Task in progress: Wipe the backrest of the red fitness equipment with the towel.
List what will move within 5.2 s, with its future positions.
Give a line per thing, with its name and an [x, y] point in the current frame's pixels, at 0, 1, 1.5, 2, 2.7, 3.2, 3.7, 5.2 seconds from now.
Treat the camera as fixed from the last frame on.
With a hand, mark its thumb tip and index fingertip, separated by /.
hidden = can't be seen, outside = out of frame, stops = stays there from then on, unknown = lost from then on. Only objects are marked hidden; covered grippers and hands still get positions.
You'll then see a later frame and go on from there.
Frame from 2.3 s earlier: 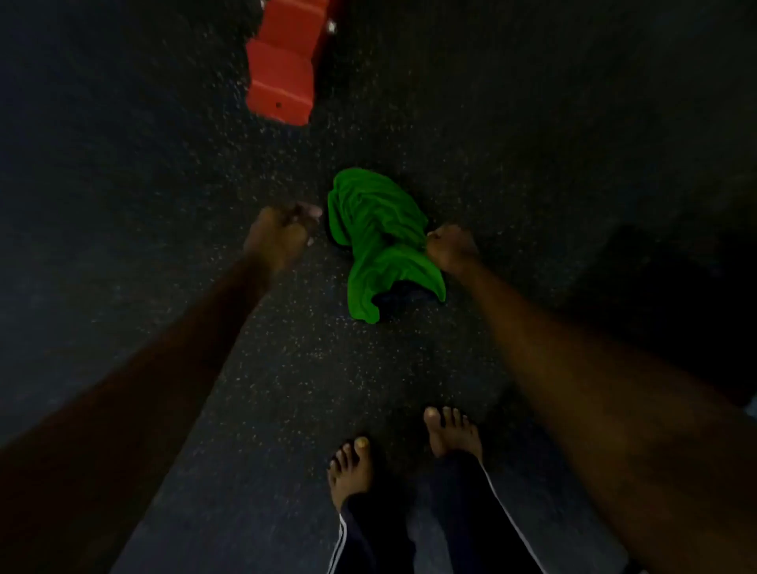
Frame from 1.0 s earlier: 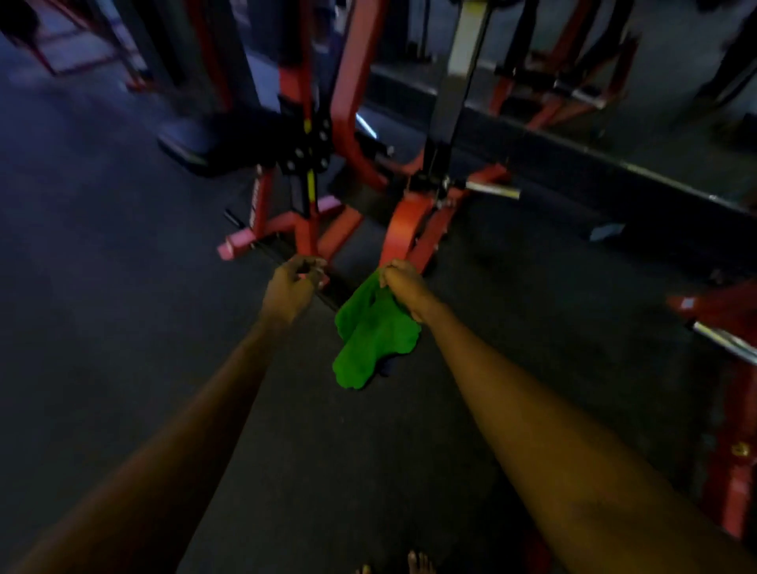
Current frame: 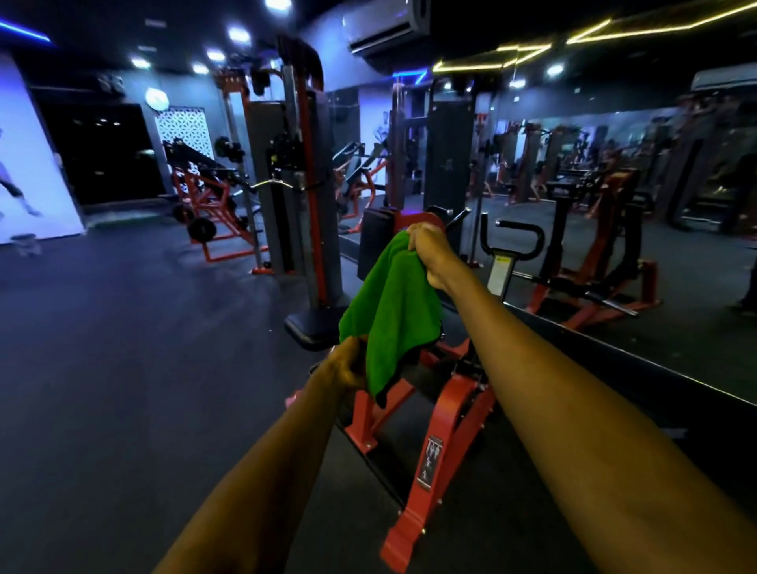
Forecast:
green towel: [392, 310] [420, 340] [417, 332] [404, 333] [409, 316] [430, 303] [396, 281] [382, 224]
left hand: [386, 347]/[378, 357] [359, 309]/[365, 309] [361, 283]/[348, 297] [408, 263]/[407, 277] [372, 261]/[374, 273] [343, 278]/[347, 279] [321, 258]/[326, 261] [366, 211]/[373, 209]
right hand: [414, 246]/[408, 241] [467, 297]/[469, 284] [472, 296]/[481, 304] [409, 262]/[398, 271] [414, 285]/[407, 289] [431, 270]/[438, 281] [396, 256]/[408, 267] [374, 221]/[388, 218]

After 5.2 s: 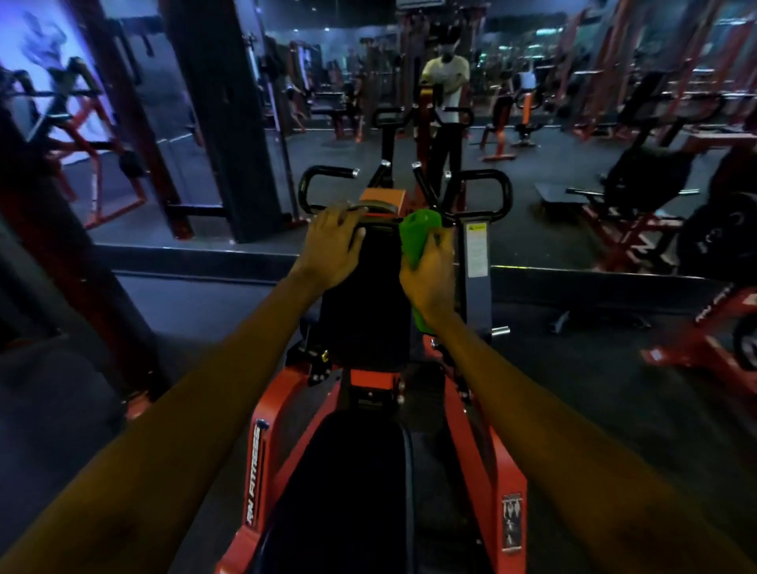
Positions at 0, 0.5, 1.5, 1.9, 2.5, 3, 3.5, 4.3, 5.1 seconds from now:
green towel: [419, 254] [402, 264] [391, 270] [387, 293] [379, 298] [362, 311] [374, 313] [346, 317] [344, 313]
left hand: [361, 233]/[357, 219] [371, 222]/[373, 210] [349, 220]/[362, 207] [348, 218]/[362, 207] [339, 207]/[360, 205] [340, 209]/[363, 206] [349, 228]/[360, 202] [350, 225]/[361, 207] [351, 226]/[363, 210]
right hand: [398, 253]/[418, 233] [385, 242]/[418, 213] [364, 271]/[371, 239] [356, 304]/[353, 272] [359, 312]/[343, 274] [338, 314]/[316, 286] [358, 330]/[337, 295] [326, 320]/[313, 313] [324, 324]/[318, 294]

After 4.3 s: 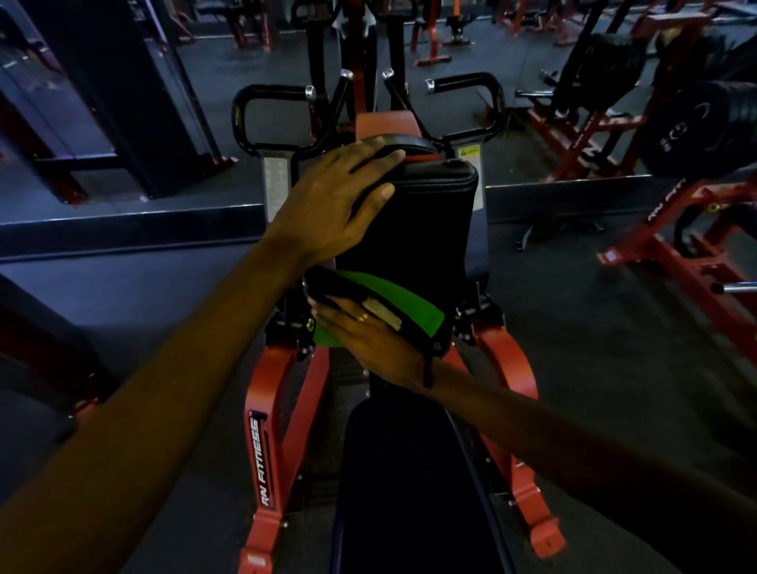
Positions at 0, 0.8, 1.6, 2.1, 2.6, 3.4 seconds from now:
green towel: [376, 310] [378, 308] [391, 323] [397, 331] [379, 342] [445, 312]
right hand: [354, 321]/[327, 310] [352, 326]/[336, 288] unknown

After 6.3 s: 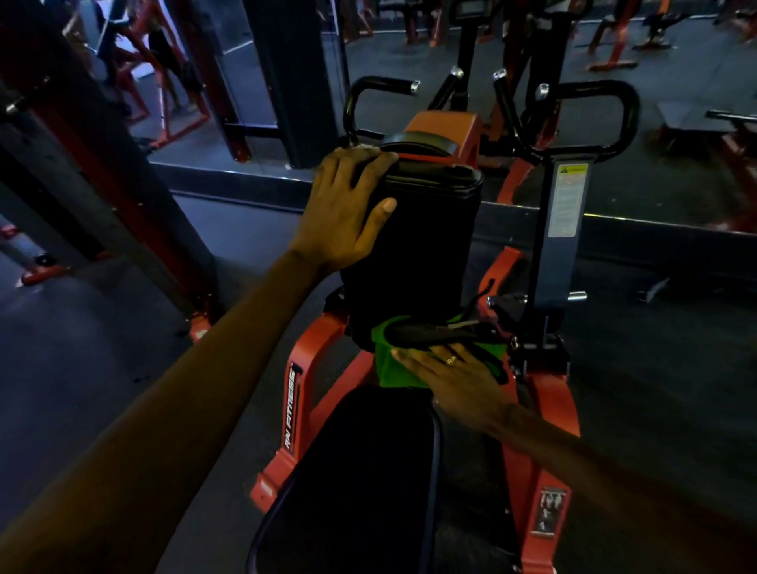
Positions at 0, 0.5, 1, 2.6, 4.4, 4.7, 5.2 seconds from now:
green towel: hidden hidden [367, 292] [430, 215] [423, 352] [441, 292] [457, 298]

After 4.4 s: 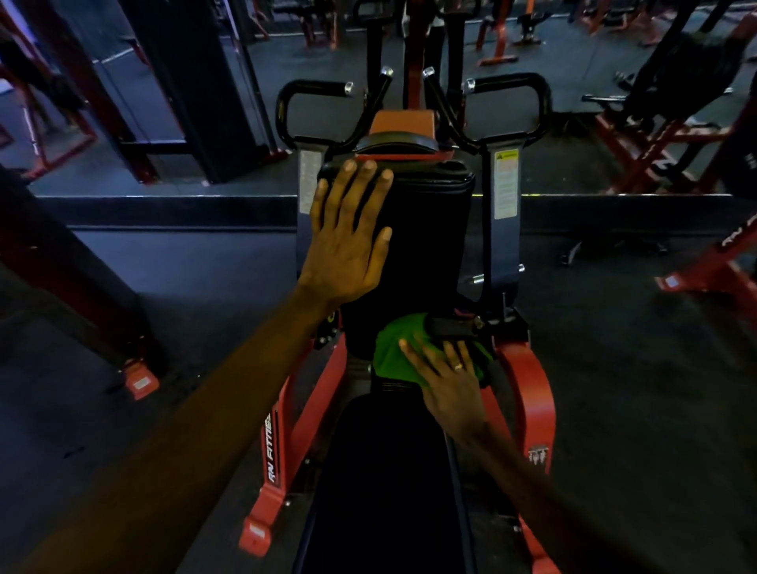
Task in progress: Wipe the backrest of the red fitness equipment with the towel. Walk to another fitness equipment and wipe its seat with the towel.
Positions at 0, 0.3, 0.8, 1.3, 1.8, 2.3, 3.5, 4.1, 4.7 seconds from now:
green towel: [426, 349] [446, 287] [456, 290] [483, 388] outside hidden hidden hidden hidden
left hand: [383, 220]/[373, 170] [384, 223]/[375, 173] [388, 221]/[376, 170] [502, 291]/[520, 264] outside outside unknown
right hand: [420, 372]/[406, 334] [428, 287]/[452, 247] [448, 292]/[464, 273] [503, 366]/[506, 356] outside unknown

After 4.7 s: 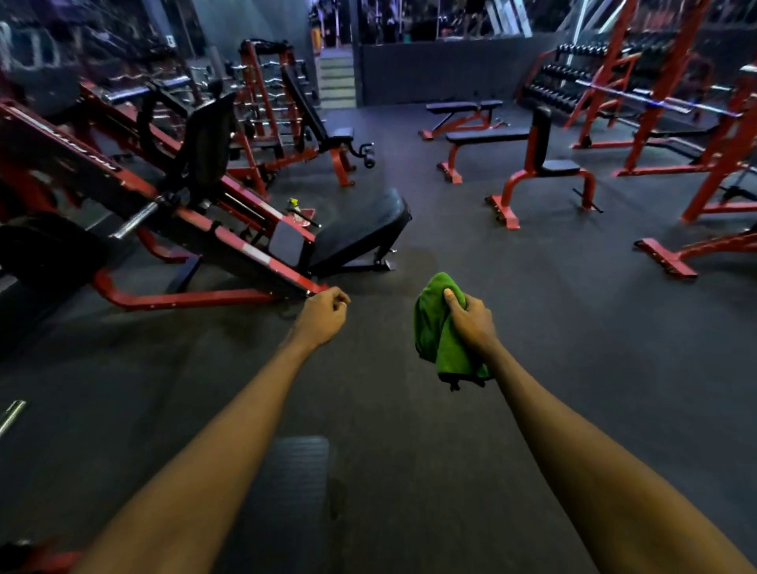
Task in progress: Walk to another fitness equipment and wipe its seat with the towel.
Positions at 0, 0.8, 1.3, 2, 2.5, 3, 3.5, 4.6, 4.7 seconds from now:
green towel: [447, 329] [419, 206] [429, 173] [413, 142] [403, 139] [372, 146] [359, 161] [392, 205] [392, 206]
left hand: [336, 309]/[344, 308] [366, 192]/[369, 193] [384, 168]/[386, 170] [380, 150]/[382, 151] [374, 154]/[375, 155] [356, 162]/[356, 163] [363, 174]/[362, 177] [398, 210]/[394, 216] [400, 211]/[395, 217]
right hand: [446, 291]/[444, 314] [417, 183]/[416, 194] [426, 155]/[425, 164] [411, 129]/[410, 137] [398, 128]/[397, 136] [365, 138]/[364, 145] [352, 155]/[351, 163] [400, 204]/[391, 210] [399, 205]/[393, 210]

